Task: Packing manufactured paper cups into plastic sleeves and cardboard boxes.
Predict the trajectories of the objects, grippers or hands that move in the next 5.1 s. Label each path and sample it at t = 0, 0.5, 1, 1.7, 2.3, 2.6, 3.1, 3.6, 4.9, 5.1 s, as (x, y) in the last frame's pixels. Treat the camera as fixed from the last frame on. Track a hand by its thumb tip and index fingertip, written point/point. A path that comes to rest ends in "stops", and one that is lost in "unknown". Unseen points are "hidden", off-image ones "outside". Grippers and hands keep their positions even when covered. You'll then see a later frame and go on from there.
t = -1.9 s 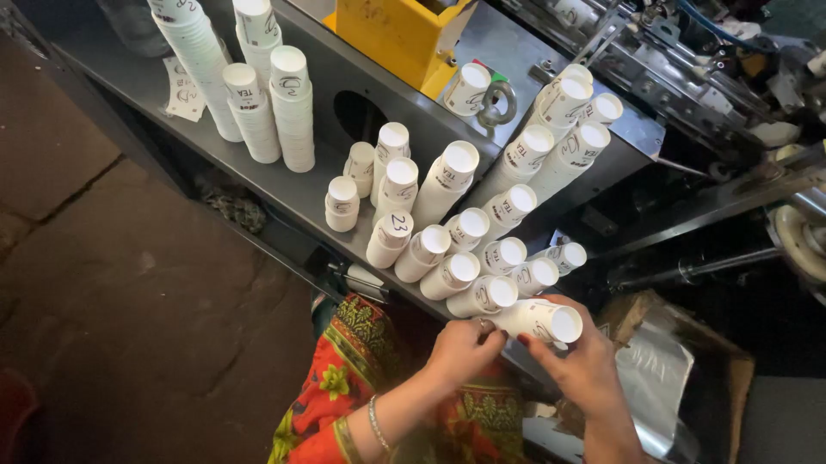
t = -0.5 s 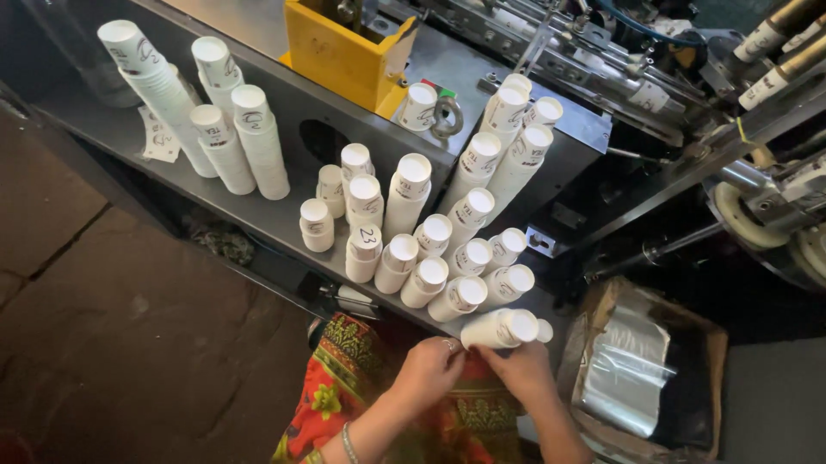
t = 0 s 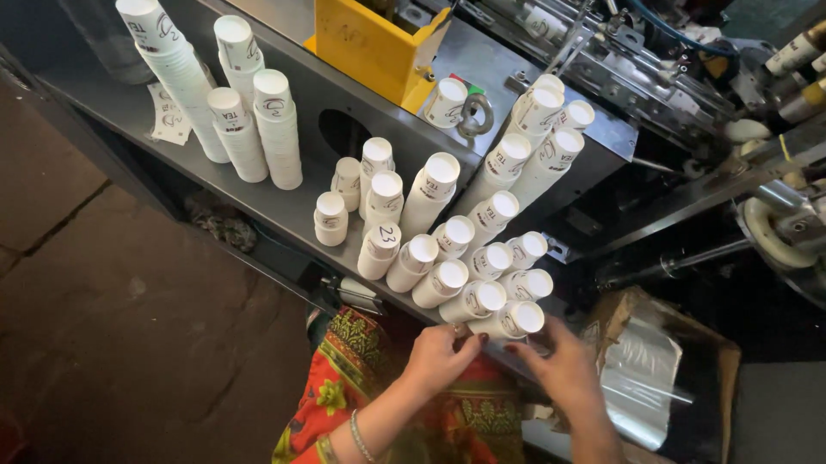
single paper cup: (555, 333) (555, 333) (555, 333) (555, 333) (530, 365) (518, 372) (516, 375) (494, 49) hidden hidden
left hand: (483, 339)/(472, 344) (501, 343)/(495, 343) (500, 341)/(496, 344) (435, 366)/(425, 366) (499, 376)/(506, 369) (495, 384)/(504, 380) (491, 390)/(498, 388) (399, 333)/(394, 335) (473, 370)/(464, 366) (464, 368)/(457, 359)
right hand: (511, 346)/(535, 315) (521, 339)/(538, 308) (518, 340)/(538, 309) (560, 294)/(564, 278) (540, 364)/(549, 366) (527, 368)/(538, 369) (526, 377)/(544, 382) (487, 54)/(524, 54) outside outside

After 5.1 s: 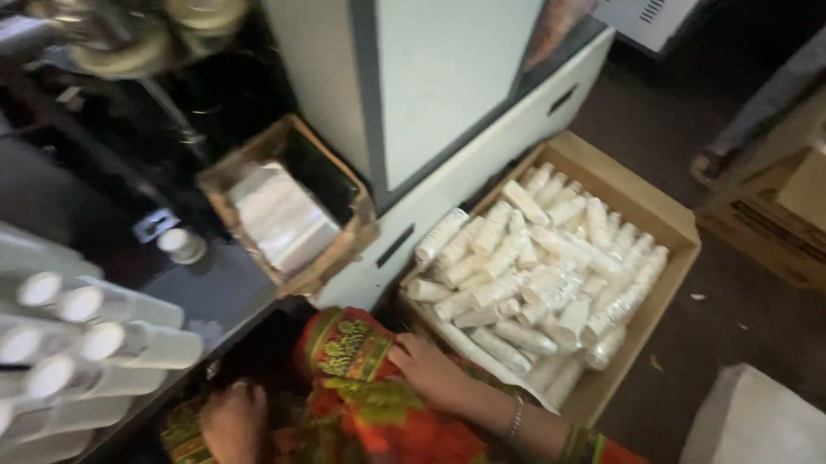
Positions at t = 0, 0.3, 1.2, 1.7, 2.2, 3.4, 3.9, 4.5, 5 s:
plastic sleeve of cups: (430, 291) (430, 291) (430, 291) (430, 291) (430, 291) (430, 291) (438, 319) hidden hidden
left hand: (255, 386)/(241, 391) (226, 405)/(209, 404) (479, 381)/(495, 366) (515, 405)/(533, 377) (477, 366)/(488, 349) (402, 391)/(396, 391) (408, 390)/(400, 395) stops
right hand: (390, 378)/(388, 352) (418, 347)/(424, 338) (574, 306)/(574, 289) (433, 298)/(432, 282) (548, 286)/(547, 261) (516, 284)/(526, 281) (451, 342)/(440, 317) (468, 289)/(459, 281) (444, 323)/(424, 308)

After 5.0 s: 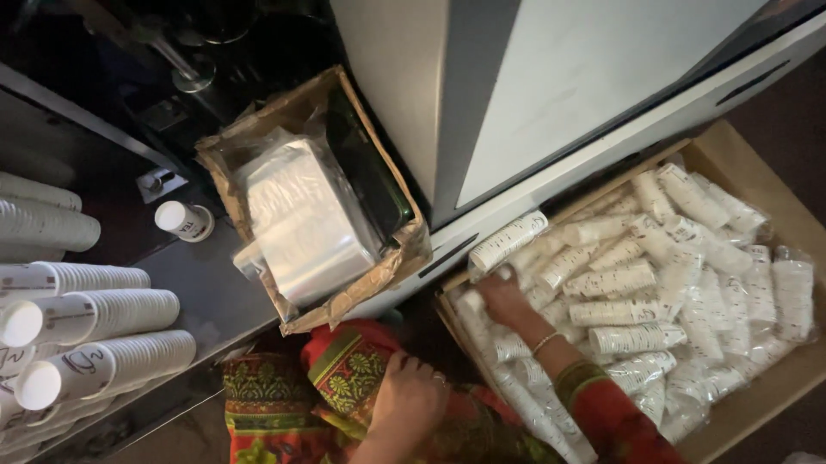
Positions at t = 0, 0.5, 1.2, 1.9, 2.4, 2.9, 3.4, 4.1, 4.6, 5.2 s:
plastic sleeve of cups: (519, 345) (519, 345) (519, 345) (519, 345) (519, 345) (519, 345) (519, 345) (519, 345) (504, 359) (540, 317)
right hand: (491, 306)/(472, 286) (527, 279)/(511, 261) (558, 291)/(553, 273) (495, 320)/(491, 281) (492, 301)/(468, 284) (538, 329)/(524, 301) (490, 345)/(483, 316) (516, 319)/(507, 295) (505, 373)/(493, 343) (514, 340)/(504, 324)

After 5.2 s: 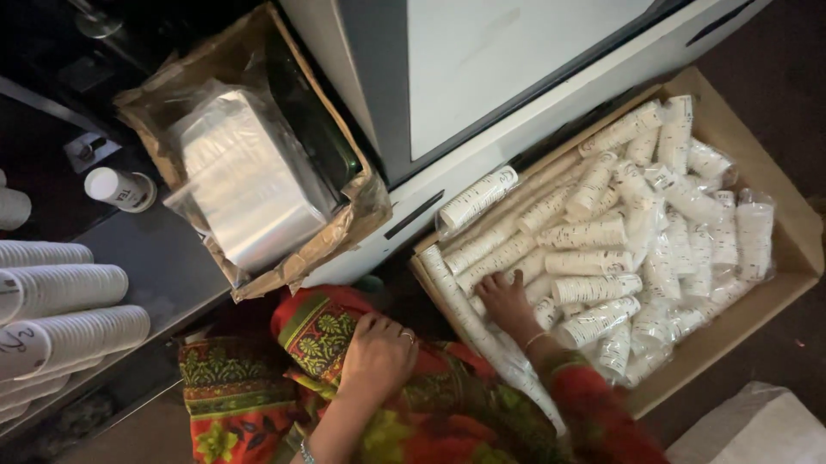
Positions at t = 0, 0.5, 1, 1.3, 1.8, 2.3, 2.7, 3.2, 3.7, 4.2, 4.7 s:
plastic sleeve of cups: (596, 289) (596, 289) (596, 289) (596, 289) (596, 289) (596, 289) (527, 308) (545, 309) (538, 314) stops
right hand: (491, 302)/(481, 287) (537, 348)/(516, 324) (515, 347)/(517, 324) (510, 375)/(506, 337) (509, 330)/(489, 318) (535, 301)/(528, 284) (546, 322)/(539, 293) (521, 341)/(505, 317) (557, 328)/(555, 323) (540, 379)/(547, 360) (539, 368)/(514, 346)

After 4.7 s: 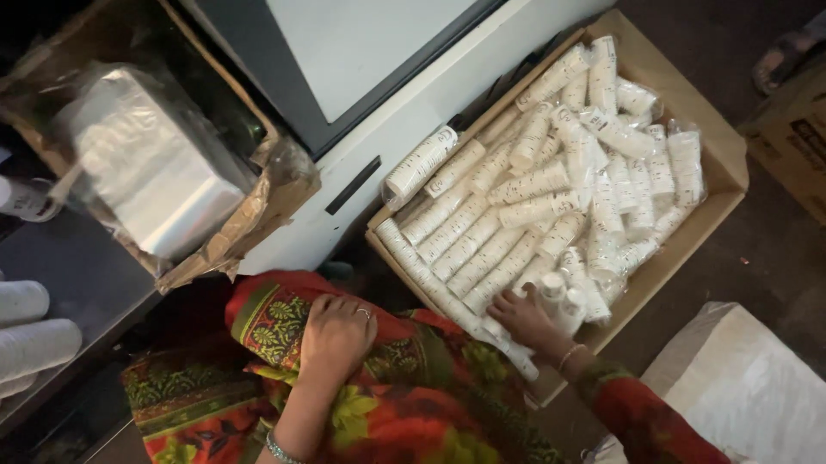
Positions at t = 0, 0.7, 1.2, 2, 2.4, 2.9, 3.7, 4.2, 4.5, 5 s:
plastic sleeve of cups: hidden (526, 311) (476, 278) (478, 271) (478, 271) (462, 276) hidden hidden hidden hidden
right hand: (512, 325)/(486, 309) (564, 279)/(577, 273) (502, 276)/(498, 268) (526, 296)/(540, 300) (547, 267)/(562, 280) (469, 295)/(477, 266) (523, 316)/(524, 318) (514, 299)/(535, 311) (594, 294)/(596, 303) (567, 303)/(582, 287)

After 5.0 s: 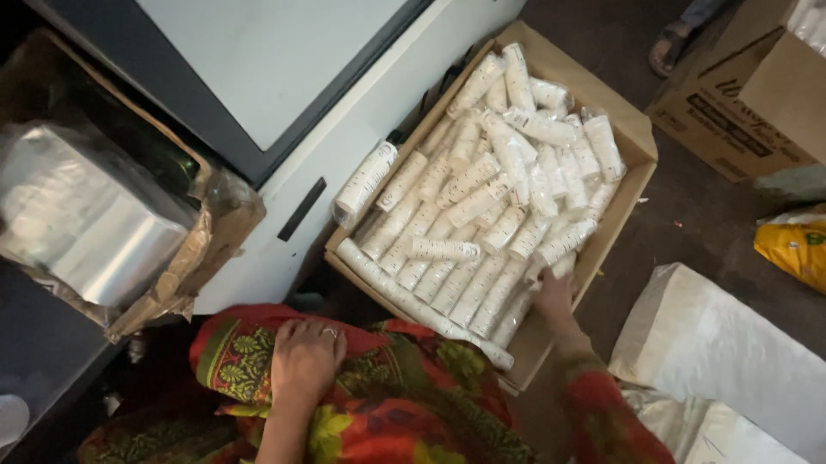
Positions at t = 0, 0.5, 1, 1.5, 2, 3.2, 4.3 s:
plastic sleeve of cups: (555, 271) (513, 320) (506, 335) (506, 335) (506, 335) (506, 335) hidden
plastic sleeve of cups: (567, 241) (567, 241) (567, 241) (570, 263) (563, 273) (555, 273) (555, 273)
right hand: (530, 292)/(540, 274) (512, 317)/(517, 302) (523, 317)/(529, 307) (541, 291)/(540, 278) (544, 298)/(537, 283) (497, 328)/(508, 327) (457, 272)/(448, 265)

